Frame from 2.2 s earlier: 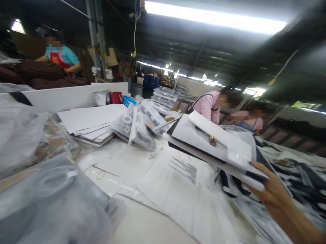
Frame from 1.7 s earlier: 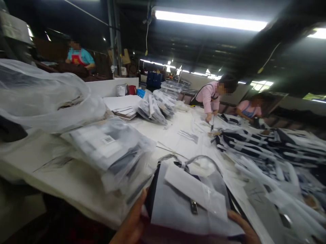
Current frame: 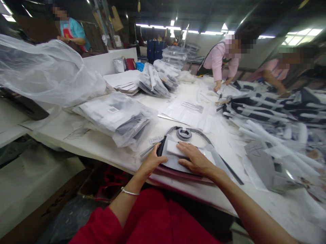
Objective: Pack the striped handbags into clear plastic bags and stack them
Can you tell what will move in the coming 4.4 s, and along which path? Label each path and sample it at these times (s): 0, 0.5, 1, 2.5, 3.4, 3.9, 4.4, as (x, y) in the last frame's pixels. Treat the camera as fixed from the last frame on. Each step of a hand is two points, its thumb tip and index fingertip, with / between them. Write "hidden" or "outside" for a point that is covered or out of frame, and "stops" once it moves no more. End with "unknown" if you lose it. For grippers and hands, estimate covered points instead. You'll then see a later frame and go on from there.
black handbag with white wrapping and coiled strap: (187, 158) (191, 158) (194, 157) (179, 156) (188, 145) (234, 118) (225, 150)
right hand: (180, 159)/(178, 145) (181, 169)/(180, 150) (175, 174)/(176, 154) (239, 159)/(243, 159) (208, 191)/(201, 190) (196, 159)/(204, 150) (203, 204)/(196, 194)

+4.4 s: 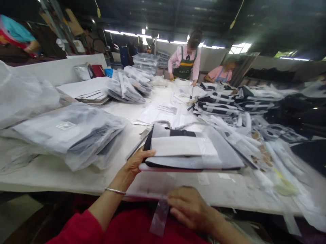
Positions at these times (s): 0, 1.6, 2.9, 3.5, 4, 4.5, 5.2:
black handbag with white wrapping and coiled strap: (190, 149) (179, 159) (188, 164) (189, 164) (189, 163) (183, 158) (181, 162)
translucent wrapping strip: (160, 216) hidden (170, 161) (174, 188) (172, 186) (169, 190) (170, 190)
left hand: (157, 152)/(157, 144) (163, 161)/(164, 154) (163, 161)/(158, 152) (164, 197)/(163, 198) (164, 188)/(162, 192) (163, 213)/(163, 217) (171, 176)/(171, 177)

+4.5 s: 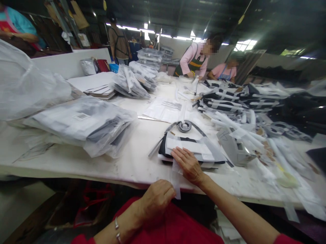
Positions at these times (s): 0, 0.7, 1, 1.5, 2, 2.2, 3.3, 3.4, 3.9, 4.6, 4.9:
black handbag with white wrapping and coiled strap: (192, 149) (190, 152) (190, 152) (189, 153) (189, 152) (189, 152) (190, 152) (190, 152) (183, 152) (188, 149) (188, 150)
translucent wrapping strip: (176, 179) (178, 179) (179, 180) (174, 181) (176, 181) (175, 177) (173, 154) (175, 155) (169, 145) stops
left hand: (175, 196)/(174, 200) (183, 163)/(182, 165) (174, 159)/(179, 160) (174, 166)/(176, 163) (176, 166)/(178, 165) (175, 170)/(178, 167) (170, 159)/(168, 144) (170, 158)/(172, 146) (179, 162)/(179, 153) stops
right hand: (181, 161)/(171, 153) (175, 175)/(169, 164) (177, 180)/(171, 178) (180, 191)/(173, 191) (180, 203)/(170, 201) (182, 192)/(172, 190) (169, 144)/(171, 146) (169, 145)/(172, 146) (189, 137)/(190, 136) (257, 147)/(253, 151) (258, 162)/(260, 169)

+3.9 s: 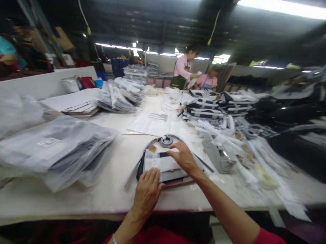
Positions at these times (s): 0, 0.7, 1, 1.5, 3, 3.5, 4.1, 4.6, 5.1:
black handbag with white wrapping and coiled strap: (166, 168) (171, 165) (171, 166) (169, 168) (171, 167) (173, 165) (184, 124) (149, 175) (148, 174)
translucent wrapping strip: (152, 162) (151, 160) (150, 162) (154, 164) (157, 167) (163, 159) (188, 110) (172, 157) (168, 159)
left hand: (162, 180)/(162, 170) (163, 181)/(162, 170) (164, 181)/(163, 170) (164, 184)/(162, 171) (149, 179)/(147, 165) (137, 163)/(144, 164) (140, 171)/(148, 168) (126, 170)/(128, 167) (146, 201)/(143, 171)
right hand: (171, 151)/(172, 150) (236, 154)/(234, 158) (239, 169)/(242, 177) (178, 168)/(183, 168) (163, 176)/(162, 155) (170, 177)/(164, 163) (190, 120)/(197, 116) (166, 172)/(168, 166) (174, 182)/(168, 165)

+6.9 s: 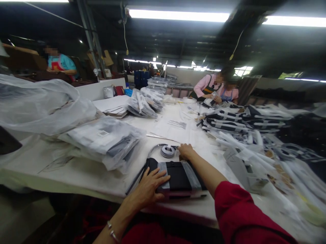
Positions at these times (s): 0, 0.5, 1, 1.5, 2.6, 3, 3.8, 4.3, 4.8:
black handbag with white wrapping and coiled strap: (176, 178) (175, 176) (176, 170) (174, 159) stops
left hand: (162, 200)/(171, 177) (160, 176)/(162, 162) (156, 151)/(158, 144) (158, 148)/(161, 148) (173, 140)/(174, 138) (173, 136)/(174, 138) (177, 136)/(176, 136) (176, 137)/(175, 138) (176, 139)/(174, 138)
right hand: (179, 155)/(179, 151) (213, 174)/(205, 173) (171, 149)/(167, 141) (172, 152)/(172, 147) (180, 140)/(179, 140) (182, 139)/(180, 141) (180, 138)/(182, 138) (181, 138)/(182, 139) (178, 135)/(178, 137)

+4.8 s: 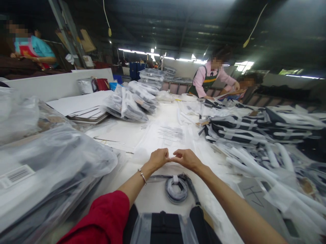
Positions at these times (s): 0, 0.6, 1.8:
left hand: (170, 160)/(167, 158) (169, 156)/(168, 154) (172, 183)/(163, 175)
right hand: (173, 157)/(173, 158) (182, 160)/(181, 158) (192, 167)/(202, 168)

